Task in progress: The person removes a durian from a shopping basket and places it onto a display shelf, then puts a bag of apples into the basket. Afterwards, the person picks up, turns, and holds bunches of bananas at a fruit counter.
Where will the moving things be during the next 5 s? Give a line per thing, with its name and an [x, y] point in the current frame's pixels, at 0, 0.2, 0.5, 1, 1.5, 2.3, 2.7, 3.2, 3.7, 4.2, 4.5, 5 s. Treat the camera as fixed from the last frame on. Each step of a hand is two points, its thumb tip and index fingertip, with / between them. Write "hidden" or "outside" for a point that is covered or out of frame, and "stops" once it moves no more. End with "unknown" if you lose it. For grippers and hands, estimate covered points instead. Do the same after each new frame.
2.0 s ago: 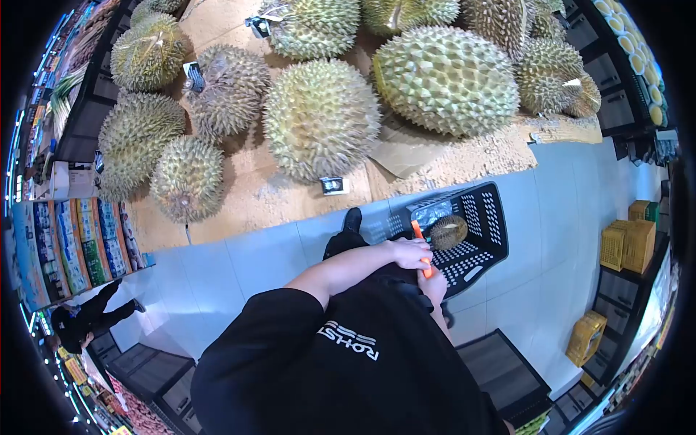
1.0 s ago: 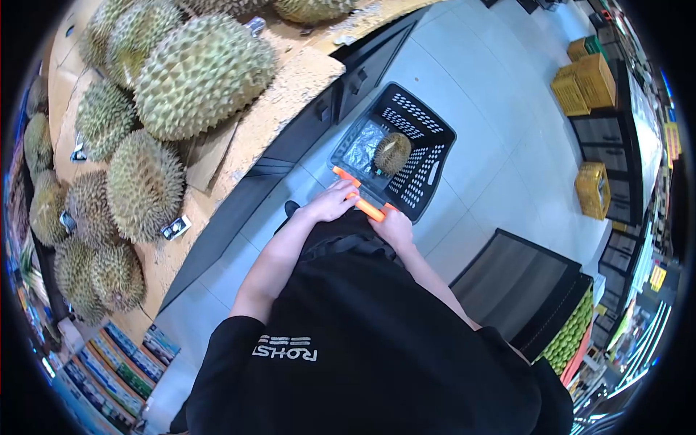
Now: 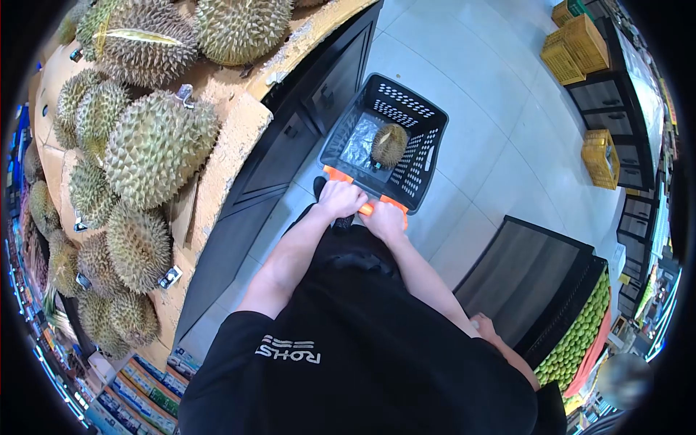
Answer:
black shopping basket with orange handle: [386, 144] [389, 134] [396, 113] [394, 92] [403, 79] [410, 71] [411, 68] [413, 65] [418, 59] [421, 43] [423, 32] [423, 17]
yellow-brown durian with yellow band: [389, 145] [391, 134] [398, 115] [392, 94] [400, 78] [409, 77] [408, 74] [411, 70] [417, 62] [420, 45] [422, 33] [418, 19]
left hand: [364, 195]/[353, 200] [369, 186]/[358, 190] [380, 164]/[368, 168] [387, 147]/[378, 153] [403, 130]/[395, 137] [407, 108]/[399, 116] [409, 103]/[401, 111] [413, 98]/[401, 107] [413, 90]/[403, 98] [416, 69]/[407, 77] [419, 58]/[409, 67] [427, 48]/[418, 55]
right hand: [359, 211]/[368, 204] [366, 201]/[376, 198] [371, 179]/[385, 176] [414, 142]/[413, 159] [424, 128]/[428, 139] [426, 112]/[430, 122] [428, 106]/[430, 116] [429, 103]/[432, 114] [430, 94]/[437, 106] [430, 77]/[437, 87] [434, 65]/[440, 74] [444, 52]/[446, 58]

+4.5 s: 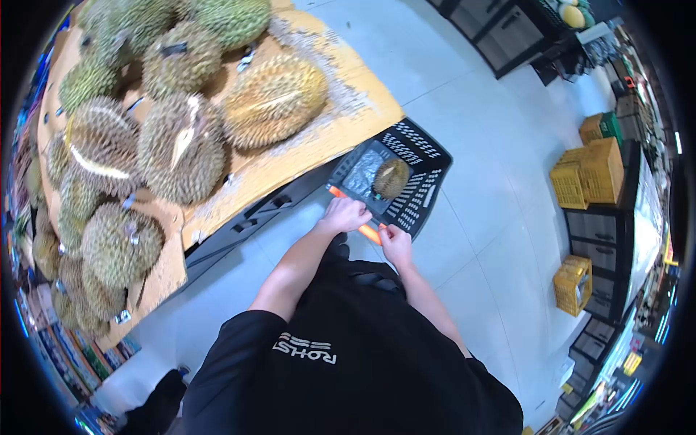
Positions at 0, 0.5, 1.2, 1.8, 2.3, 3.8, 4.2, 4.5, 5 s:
black shopping basket with orange handle: [394, 176] [409, 150] [415, 131] [429, 116] [425, 113] [441, 97] [442, 78] [441, 59] [438, 41]
yellow-brown durian with yellow band: [391, 177] [401, 151] [409, 133] [427, 121] [423, 117] [448, 101] [448, 82] [445, 62] [441, 44]
left hand: [368, 214]/[357, 215] [387, 199]/[377, 200] [404, 177]/[395, 180] [409, 158]/[401, 160] [410, 155]/[401, 158] [433, 137]/[420, 140] [441, 113]/[427, 118] [446, 92]/[434, 98] [451, 71]/[442, 79]
right hand: [381, 227]/[386, 235] [406, 207]/[407, 212] [422, 184]/[423, 189] [428, 165]/[429, 173] [428, 161]/[431, 168] [432, 152]/[437, 150] [438, 127]/[443, 128] [446, 103]/[450, 105] [459, 76]/[462, 83]

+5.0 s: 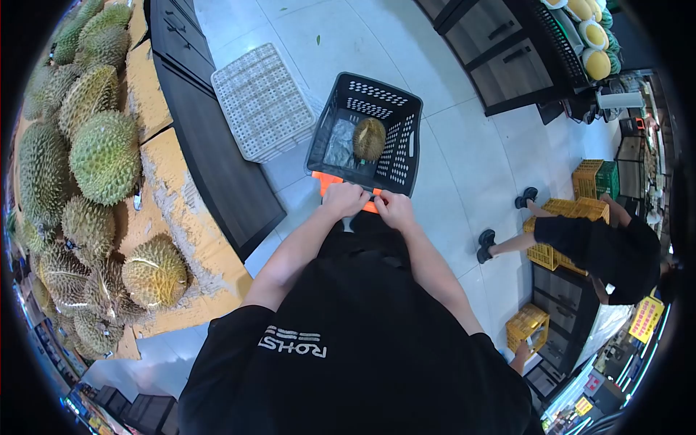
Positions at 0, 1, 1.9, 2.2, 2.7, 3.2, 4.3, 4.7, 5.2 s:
black shopping basket with orange handle: [365, 135] [378, 71] [345, 26] [342, 15] [339, 6] outside outside outside outside
yellow-brown durian with yellow band: [370, 139] [388, 70] [350, 28] [345, 18] [339, 7] outside outside outside outside
left hand: [365, 194]/[354, 199] [395, 123]/[387, 134] [379, 55]/[371, 68] [373, 45]/[367, 55] [368, 29]/[363, 41] [354, 8]/[350, 18] outside outside outside
right hand: [377, 198]/[382, 203] [405, 124]/[411, 128] [389, 57]/[395, 60] [384, 40]/[390, 45] [378, 30]/[383, 36] [365, 8]/[370, 12] outside outside outside

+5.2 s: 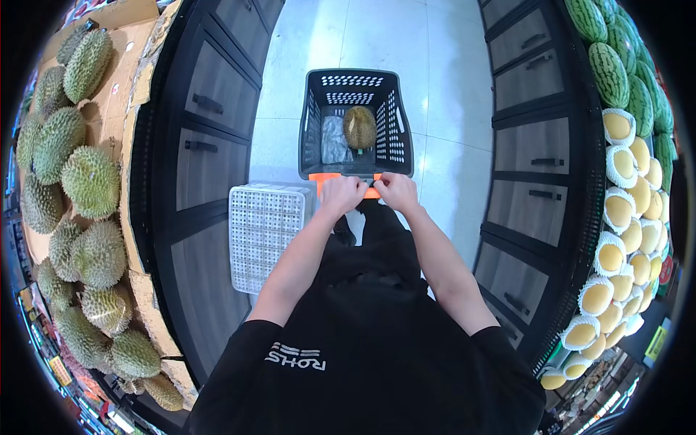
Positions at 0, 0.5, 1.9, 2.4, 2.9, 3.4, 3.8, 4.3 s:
black shopping basket with orange handle: [356, 126] [356, 66] [336, 2] outside outside outside outside outside
yellow-brown durian with yellow band: [360, 127] [366, 67] [339, 4] outside outside outside outside outside
left hand: [364, 184]/[355, 189] [359, 117]/[350, 125] [355, 31]/[348, 40] [342, 25]/[338, 38] [337, 14]/[334, 23] outside/[331, 7] outside/[356, 4] outside/[402, 11]
right hand: [379, 183]/[382, 184] [374, 116]/[379, 121] unknown

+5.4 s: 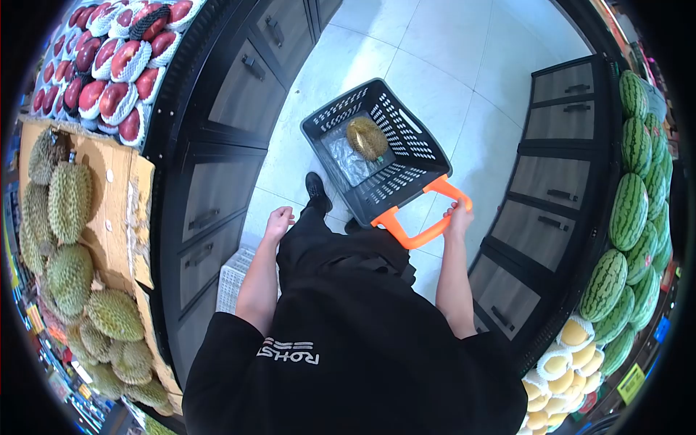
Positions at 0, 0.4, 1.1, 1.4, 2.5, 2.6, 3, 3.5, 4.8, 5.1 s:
black shopping basket with orange handle: [375, 151] [365, 142] [362, 137] [351, 129] [358, 127] [360, 129] [365, 140] [368, 141] [360, 162] [360, 162]
yellow-brown durian with yellow band: [367, 138] [355, 129] [356, 123] [352, 119] [352, 115] [353, 116] [356, 121] [356, 124] [349, 151] [347, 155]
left hand: [291, 206]/[292, 210] [263, 183]/[267, 186] [268, 185]/[271, 189] [298, 183]/[300, 184] [305, 191]/[306, 187] [301, 192]/[302, 188] [298, 191]/[298, 190] [315, 177]/[314, 178] [333, 135]/[328, 140] [328, 135]/[326, 138]
right hand: [459, 199]/[458, 198] [459, 184]/[458, 184] [447, 191]/[445, 192] [413, 194]/[411, 194] [445, 176]/[446, 175] [453, 173]/[456, 171] [467, 163]/[473, 164] [470, 148]/[478, 150] [375, 149]/[371, 151] [375, 153]/[372, 154]

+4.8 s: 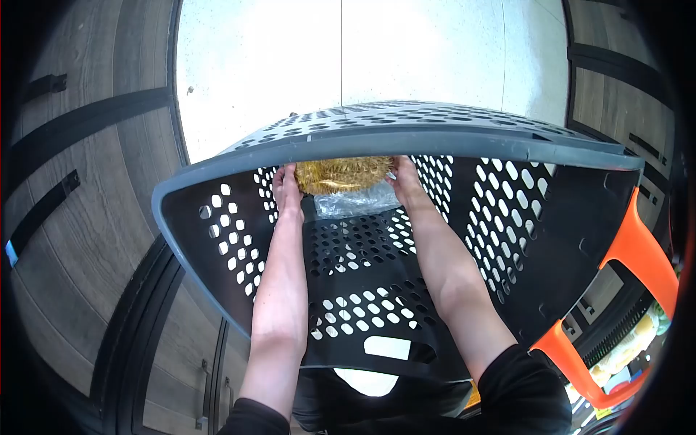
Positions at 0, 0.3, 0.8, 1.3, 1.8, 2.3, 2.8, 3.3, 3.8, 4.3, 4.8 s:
yellow-brown durian with yellow band: [343, 174] [341, 182] [341, 185] [342, 186] [352, 188] [373, 391] hidden hidden hidden hidden hidden
left hand: [291, 161]/[286, 167] [282, 161]/[282, 162] [282, 161]/[284, 161] [282, 161]/[286, 160] [298, 185]/[296, 177] [256, 412]/[231, 360] unknown
right hand: [394, 147]/[386, 152] [395, 151]/[390, 155] [397, 147]/[390, 147] [399, 149]/[392, 146] [413, 164]/[405, 164] [504, 380]/[494, 329] unknown

